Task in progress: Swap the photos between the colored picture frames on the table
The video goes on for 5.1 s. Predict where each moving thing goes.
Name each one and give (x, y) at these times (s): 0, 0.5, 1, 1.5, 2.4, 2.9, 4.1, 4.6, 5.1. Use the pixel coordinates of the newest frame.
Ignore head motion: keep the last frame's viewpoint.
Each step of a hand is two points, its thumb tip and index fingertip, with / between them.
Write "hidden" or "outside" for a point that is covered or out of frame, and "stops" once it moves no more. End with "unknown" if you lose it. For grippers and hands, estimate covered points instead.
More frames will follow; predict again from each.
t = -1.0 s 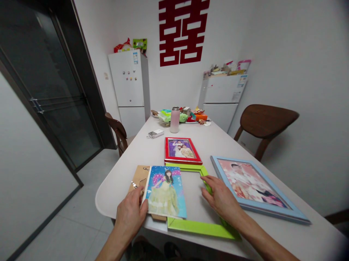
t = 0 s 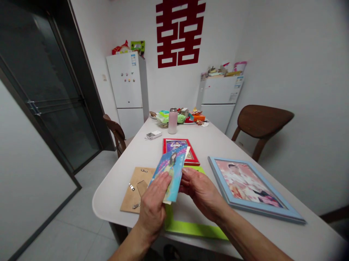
photo of woman in yellow dress with cream backing card: (170, 173) (195, 189) (191, 192) (191, 196) (190, 197) hidden hidden hidden hidden
brown backing board with stand: (140, 190) (140, 190) (140, 190) (140, 190) (139, 189) (189, 195) (191, 196) stops
left hand: (165, 194)/(171, 178) (176, 195)/(168, 178) (180, 217)/(177, 195) (179, 218)/(177, 195) (136, 216)/(134, 187) (186, 226)/(177, 193) (190, 225)/(184, 200) (195, 240)/(183, 202) (194, 241)/(184, 211)
right hand: (182, 169)/(173, 170) (206, 176)/(195, 173) (200, 178)/(191, 173) (199, 181)/(201, 180) (153, 203)/(148, 182) (211, 210)/(199, 192) (206, 202)/(201, 196) (209, 192)/(203, 194) (204, 210)/(194, 207)

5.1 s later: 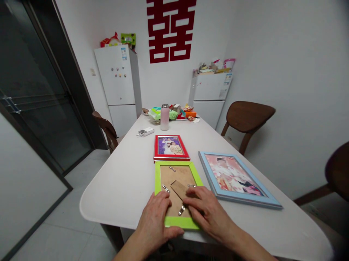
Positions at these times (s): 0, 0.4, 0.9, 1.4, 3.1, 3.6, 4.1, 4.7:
lime green picture frame: (183, 193) (182, 193) (182, 193) (181, 193) (194, 178) (223, 164) (240, 169) (236, 169)
photo of woman in yellow dress with cream backing card: hidden hidden hidden hidden hidden (224, 161) (239, 166) (235, 167)
brown backing board with stand: (181, 191) (181, 191) (181, 191) (180, 191) (189, 168) hidden hidden hidden
left hand: (182, 235)/(173, 206) (184, 235)/(173, 208) (182, 234)/(173, 211) (183, 235)/(172, 215) (208, 216)/(203, 215) (229, 194)/(201, 165) (226, 187)/(225, 181) (187, 162)/(183, 152)
right hand: (192, 204)/(183, 202) (191, 219)/(180, 219) (171, 190)/(166, 192) (172, 184)/(166, 183) (208, 188)/(193, 188) (244, 170)/(235, 158) (255, 168)/(253, 162) (247, 165)/(242, 158)

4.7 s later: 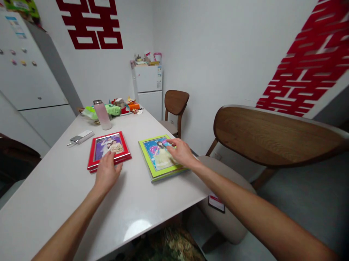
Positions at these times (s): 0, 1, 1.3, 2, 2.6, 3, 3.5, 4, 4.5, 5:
larger red picture frame: (109, 149) (98, 176) (94, 206) (117, 205) (120, 204) (119, 204) (118, 205) (117, 207) (117, 206) (116, 209)
purple wedding photo with cream backing card: (109, 147) (93, 176) hidden hidden hidden hidden hidden hidden hidden hidden
brown backing board with stand: hidden hidden (99, 198) (121, 201) (122, 201) (122, 200) (121, 201) (120, 201) (119, 200) (118, 202)
left hand: (122, 163)/(117, 154) (94, 205)/(94, 191) (53, 217)/(67, 195) (86, 226)/(80, 204) (89, 225)/(83, 202) (89, 224)/(84, 201) (89, 225)/(83, 202) (88, 226)/(81, 204) stops
right hand: (167, 148)/(165, 143) (94, 187)/(91, 182) (103, 248)/(73, 228) outside/(87, 241) (127, 185)/(127, 189) (97, 206)/(100, 207) (108, 181)/(112, 181) (118, 220)/(106, 224) (114, 221)/(113, 215) (120, 212)/(115, 197)

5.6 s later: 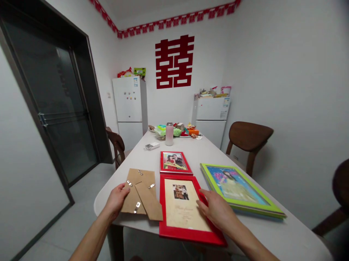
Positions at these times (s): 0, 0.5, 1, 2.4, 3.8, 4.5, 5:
larger red picture frame: (188, 207) (191, 202) (193, 195) (185, 200) stops
purple wedding photo with cream backing card: (185, 204) (187, 201) (185, 187) (157, 197) (185, 198) (184, 200) (185, 202)
brown backing board with stand: (141, 192) (141, 196) (136, 196) (136, 196) (136, 196) (138, 197) (136, 199)
left hand: (134, 189)/(136, 186) (146, 193)/(142, 179) (194, 208)/(194, 190) (160, 227)/(164, 201) (176, 219)/(174, 202) (148, 224)/(145, 199) (129, 226)/(133, 197)
right hand: (198, 199)/(197, 192) (203, 195)/(203, 180) (200, 189)/(200, 175) (168, 195)/(162, 189) unknown

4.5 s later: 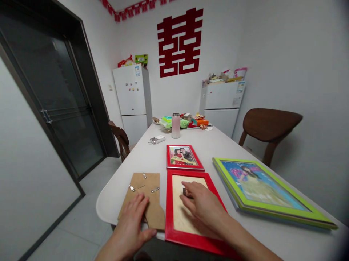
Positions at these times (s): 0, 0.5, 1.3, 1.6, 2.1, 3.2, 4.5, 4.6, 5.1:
brown backing board with stand: (142, 197) (140, 200) (195, 204) (193, 202) stops
left hand: (154, 231)/(150, 200) (133, 231)/(137, 197) (195, 232)/(191, 204) (193, 226)/(189, 204) (200, 250)/(184, 205) (200, 254)/(186, 206) (196, 253)/(189, 225) (196, 254)/(190, 225) (196, 253)/(188, 220)
right hand: (183, 196)/(181, 186) (149, 217)/(145, 197) (216, 228)/(208, 212) (213, 218)/(205, 206) (207, 200)/(207, 198) (183, 196)/(178, 196) (187, 174)/(188, 176) stops

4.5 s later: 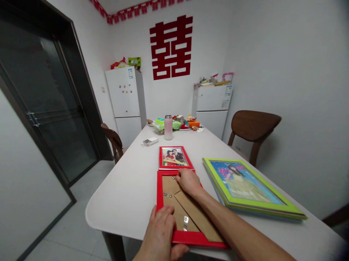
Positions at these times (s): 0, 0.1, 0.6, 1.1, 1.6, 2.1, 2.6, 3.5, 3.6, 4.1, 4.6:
larger red picture frame: (187, 205) (187, 206) (186, 205) (187, 200) (200, 173) (247, 172) (242, 179) (245, 181) stops
purple wedding photo with cream backing card: hidden hidden hidden hidden hidden (247, 169) (243, 176) (245, 178) stops
brown backing board with stand: (184, 203) (184, 203) (184, 203) (185, 198) (190, 164) hidden hidden hidden hidden hidden hidden
smaller red picture frame with couple photo: (175, 157) (175, 157) (175, 157) (175, 157) (175, 157) (175, 157) (175, 157) (175, 195) (175, 199) (169, 181) (177, 191)
left hand: (185, 254)/(178, 226) (185, 254)/(179, 226) (184, 254)/(177, 221) (188, 236)/(177, 225) (207, 201)/(195, 188) (233, 184)/(221, 170) (217, 185)/(206, 173) outside/(189, 217) outside/(191, 222) (170, 184)/(160, 169) (159, 211)/(156, 195)
right hand: (178, 175)/(179, 177) (178, 175)/(179, 177) (178, 176)/(179, 177) (198, 167)/(192, 167) (200, 182)/(192, 182) (258, 169)/(254, 170) (258, 174)/(256, 173) (196, 192)/(192, 181) (196, 191)/(193, 180) (185, 191)/(181, 176) (187, 218)/(181, 203)

